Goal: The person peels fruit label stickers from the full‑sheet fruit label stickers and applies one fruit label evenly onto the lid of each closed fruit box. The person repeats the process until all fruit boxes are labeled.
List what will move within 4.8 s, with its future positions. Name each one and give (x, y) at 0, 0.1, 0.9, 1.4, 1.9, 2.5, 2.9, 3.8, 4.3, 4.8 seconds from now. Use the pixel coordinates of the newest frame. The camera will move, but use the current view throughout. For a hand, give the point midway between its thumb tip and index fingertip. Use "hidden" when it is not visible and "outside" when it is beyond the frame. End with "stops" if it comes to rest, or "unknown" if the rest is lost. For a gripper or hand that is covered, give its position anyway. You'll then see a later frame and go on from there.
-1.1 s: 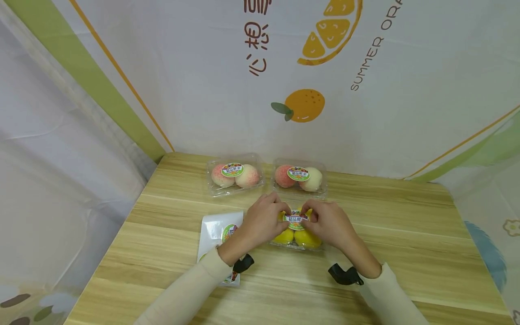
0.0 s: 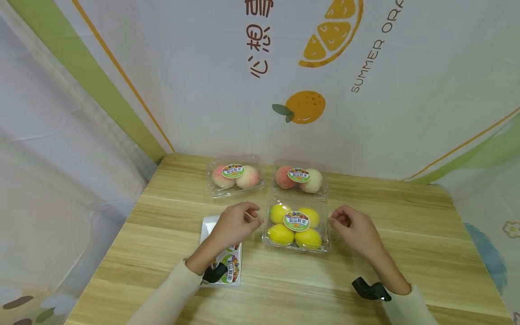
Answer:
clear plastic box of yellow lemons: (296, 227) (296, 227) (296, 227) (296, 226) (298, 227) (306, 229) (315, 230) (337, 234) (348, 236) (357, 236)
left hand: (257, 216) (257, 218) (259, 223) (261, 225) (262, 225) (271, 226) (278, 229) (295, 237) (312, 237) (323, 239)
right hand: (327, 220) (329, 221) (327, 227) (327, 228) (328, 229) (336, 229) (345, 231) (367, 235) (378, 239) (387, 241)

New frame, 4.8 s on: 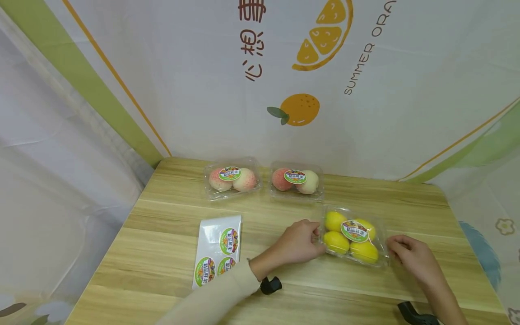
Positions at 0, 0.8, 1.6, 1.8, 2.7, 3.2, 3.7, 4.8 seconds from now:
clear plastic box of yellow lemons: (353, 237) (358, 231) (361, 224) (361, 222) (364, 213) (366, 208) (367, 204) (367, 203)
left hand: (320, 240) (328, 229) (331, 225) (331, 225) (334, 215) (336, 213) (339, 211) unknown
right hand: (383, 241) (389, 240) (390, 237) (390, 237) (391, 230) (392, 225) (393, 220) unknown

